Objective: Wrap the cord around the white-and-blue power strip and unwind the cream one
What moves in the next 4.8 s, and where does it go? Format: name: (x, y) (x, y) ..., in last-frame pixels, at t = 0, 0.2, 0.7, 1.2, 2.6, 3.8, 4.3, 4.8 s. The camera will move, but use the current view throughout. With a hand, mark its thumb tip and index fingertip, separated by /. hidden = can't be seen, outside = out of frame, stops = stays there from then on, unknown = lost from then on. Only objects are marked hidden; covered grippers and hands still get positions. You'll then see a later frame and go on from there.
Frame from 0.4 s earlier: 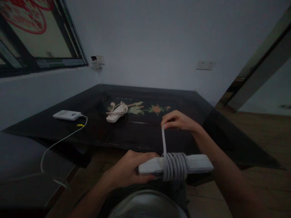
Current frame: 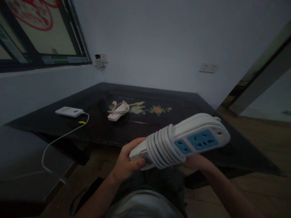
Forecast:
white-and-blue power strip: (170, 145) (156, 127) (155, 131) (154, 132) (158, 133) (158, 137) (156, 136) (157, 132)
left hand: (144, 160)/(149, 141) (140, 141)/(144, 132) (144, 139)/(146, 135) (144, 143)/(144, 137) (153, 151)/(149, 137) (151, 148)/(150, 143) (150, 148)/(148, 143) (153, 148)/(149, 142)
right hand: (166, 158)/(169, 165) (168, 155)/(160, 146) (169, 171)/(168, 158) (163, 152)/(165, 145) (155, 149)/(155, 139) (152, 142)/(153, 131) (151, 140)/(148, 131) (151, 142)/(149, 132)

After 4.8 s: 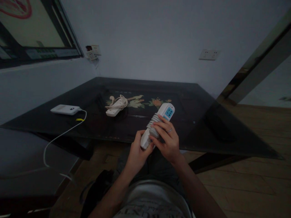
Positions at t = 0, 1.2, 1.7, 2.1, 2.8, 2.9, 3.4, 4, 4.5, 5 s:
white-and-blue power strip: (157, 125) (155, 128) (162, 131) (161, 133) (160, 137) (160, 137) (162, 142) (165, 144) (169, 143) (165, 146)
left hand: (154, 142)/(149, 135) (148, 139)/(149, 137) (154, 147)/(153, 140) (151, 148)/(146, 131) (150, 147)/(148, 133) (148, 147)/(148, 134) (155, 152)/(153, 136) (159, 163)/(156, 136) (162, 164)/(159, 137) (155, 152)/(156, 140)
right hand: (152, 135)/(149, 126) (164, 138)/(176, 121) (159, 144)/(169, 128) (157, 148)/(168, 131) (156, 153)/(166, 139) (163, 150)/(174, 133) (167, 141)/(165, 136) (171, 144)/(168, 139) (178, 145)/(171, 132) (183, 133)/(181, 126)

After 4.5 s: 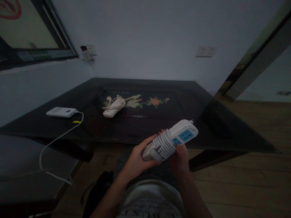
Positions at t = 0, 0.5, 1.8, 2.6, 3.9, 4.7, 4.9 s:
white-and-blue power strip: (167, 142) (165, 145) (180, 116) (188, 110) (190, 108) stops
left hand: (161, 164)/(157, 136) (153, 152)/(154, 140) (155, 125)/(156, 118) (155, 127)/(157, 127) stops
right hand: (176, 145)/(169, 131) (181, 131)/(179, 125) (182, 128)/(183, 120) (190, 114)/(192, 112) (188, 118)/(190, 111) (190, 119)/(192, 111) (190, 119)/(192, 112)

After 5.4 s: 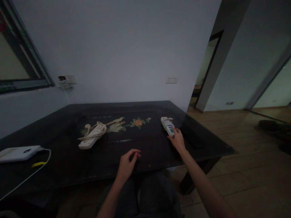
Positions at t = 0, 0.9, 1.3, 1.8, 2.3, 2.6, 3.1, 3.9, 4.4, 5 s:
cream power strip: (92, 136) (93, 134) (97, 135) (135, 154) (144, 156) (141, 156) (150, 158) (145, 167) (146, 162) (151, 142)
left hand: (138, 152)/(140, 153) (94, 141)/(86, 132) (96, 143)/(93, 137) (129, 168)/(128, 155) (140, 178)/(140, 165) (138, 178)/(138, 168) (131, 178)/(126, 158) (121, 144)/(133, 145) (133, 148)/(136, 143) (110, 153)/(106, 153)
right hand: (169, 136)/(171, 128) (160, 153)/(159, 147) (158, 154)/(156, 151) (148, 154)/(148, 147) (157, 157)/(153, 146) (149, 160)/(156, 143) (153, 157)/(160, 142) (151, 163)/(154, 145) (150, 162)/(155, 143) (155, 141)/(160, 132)

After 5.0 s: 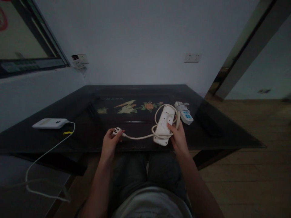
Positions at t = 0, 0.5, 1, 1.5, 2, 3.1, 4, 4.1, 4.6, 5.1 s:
cream power strip: (165, 125) (159, 129) (149, 133) (152, 134) (152, 133) (147, 132) (150, 134) stops
left hand: (123, 130)/(120, 130) (117, 135)/(115, 132) (108, 133)/(107, 130) (109, 137)/(105, 131) (107, 138)/(93, 137) (140, 143)/(136, 133) (148, 147)/(143, 137) (148, 147)/(142, 136) (147, 150)/(148, 137) (154, 154)/(160, 136)
right hand: (168, 124)/(175, 116) (161, 127)/(168, 119) unknown

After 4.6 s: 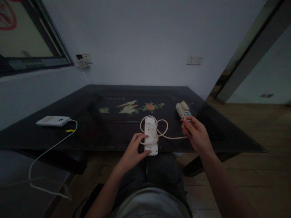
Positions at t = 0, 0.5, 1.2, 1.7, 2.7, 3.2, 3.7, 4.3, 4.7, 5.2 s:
cream power strip: (151, 135) (150, 134) (141, 130) stops
left hand: (148, 150)/(149, 137) (154, 155)/(160, 137) (133, 133)/(131, 125) (134, 136)/(135, 131) (157, 132)/(157, 130) (158, 135)/(158, 132) (156, 135)/(159, 131) (152, 142)/(151, 129) (152, 139)/(150, 130) (152, 143)/(151, 134)
right hand: (182, 120)/(181, 122) (186, 138)/(186, 138) (181, 135)/(182, 134) (186, 140)/(183, 139) (241, 97)/(244, 91) unknown

